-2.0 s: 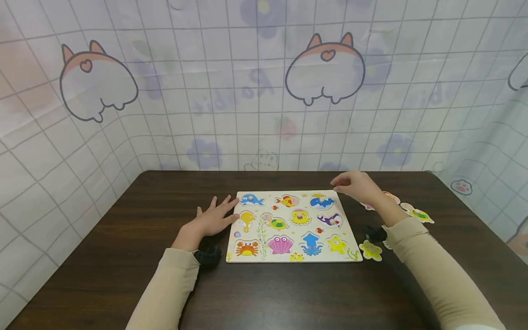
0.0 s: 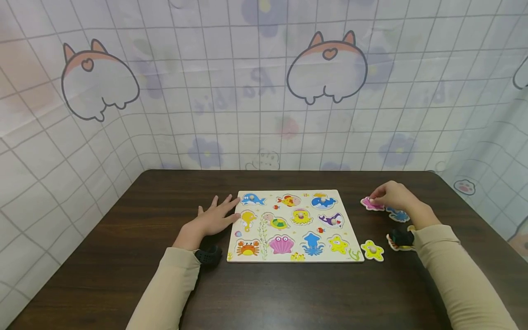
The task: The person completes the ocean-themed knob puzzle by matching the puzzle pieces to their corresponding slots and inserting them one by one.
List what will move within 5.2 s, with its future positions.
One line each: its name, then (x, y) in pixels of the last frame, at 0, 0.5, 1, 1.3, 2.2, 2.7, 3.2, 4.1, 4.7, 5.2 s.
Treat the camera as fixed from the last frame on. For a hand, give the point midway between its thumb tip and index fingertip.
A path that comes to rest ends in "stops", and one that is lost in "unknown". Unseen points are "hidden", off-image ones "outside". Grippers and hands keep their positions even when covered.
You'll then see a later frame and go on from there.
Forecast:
pink shell puzzle piece: (373, 204) (370, 201) (361, 202) (356, 206) (326, 224) (314, 229) (296, 236) (284, 244) stops
right hand: (367, 200) (364, 197) (354, 199) (349, 202) (321, 218) (309, 225) (292, 232) (280, 238) stops

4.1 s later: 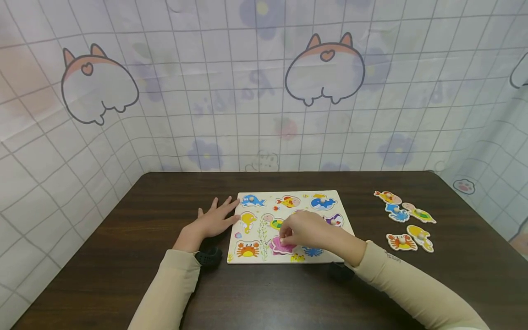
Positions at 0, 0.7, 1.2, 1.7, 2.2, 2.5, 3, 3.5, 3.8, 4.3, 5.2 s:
right hand: (280, 239) (277, 241) (277, 240) (289, 224) (309, 206) (325, 197) (351, 189) (374, 184) (382, 187) (384, 193) (380, 193)

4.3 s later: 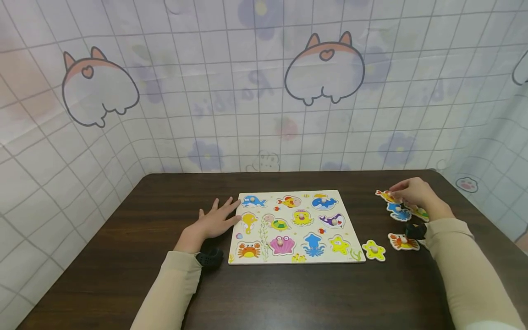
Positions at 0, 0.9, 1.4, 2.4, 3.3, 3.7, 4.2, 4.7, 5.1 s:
orange and yellow fish puzzle piece: (389, 196) (385, 193) (377, 187) (345, 189) (313, 197) (301, 199) (292, 201) stops
right hand: (385, 192) (382, 192) (373, 186) (341, 186) (309, 195) (300, 197) (291, 198) (288, 198) (287, 199)

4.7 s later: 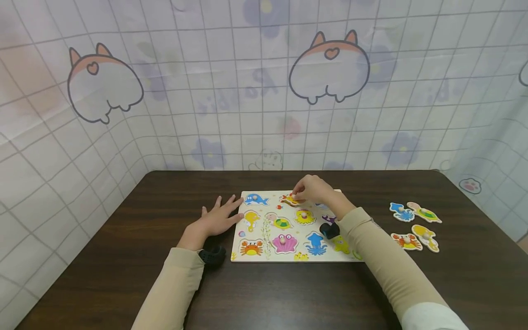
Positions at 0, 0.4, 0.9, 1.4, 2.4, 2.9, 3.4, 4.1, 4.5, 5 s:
right hand: (291, 197) (290, 198) (289, 198) (289, 198) (311, 190) (337, 192) (371, 195) (392, 202) (396, 205) (397, 209)

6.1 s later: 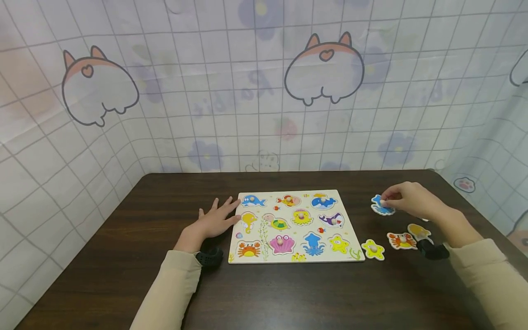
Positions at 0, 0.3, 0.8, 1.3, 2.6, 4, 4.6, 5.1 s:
blue squid puzzle piece: (383, 204) (370, 208) (347, 222) (329, 231) (315, 244) stops
right hand: (376, 203) (364, 205) (341, 219) (326, 229) (312, 241) (309, 240) (320, 230) (351, 219)

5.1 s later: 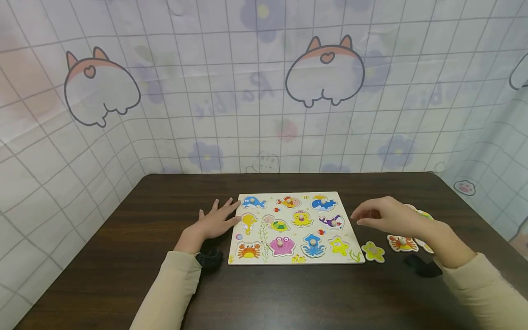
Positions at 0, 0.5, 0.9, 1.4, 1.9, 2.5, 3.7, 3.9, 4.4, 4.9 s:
yellow seahorse puzzle piece: (423, 245) (423, 245) (423, 245) (424, 240) (424, 241) (420, 236) (382, 208) (368, 208) (339, 210) (314, 208)
right hand: (351, 220) (378, 214) (401, 218) (411, 228) (416, 237) (413, 232) (377, 208) (363, 208) (335, 210) (311, 209)

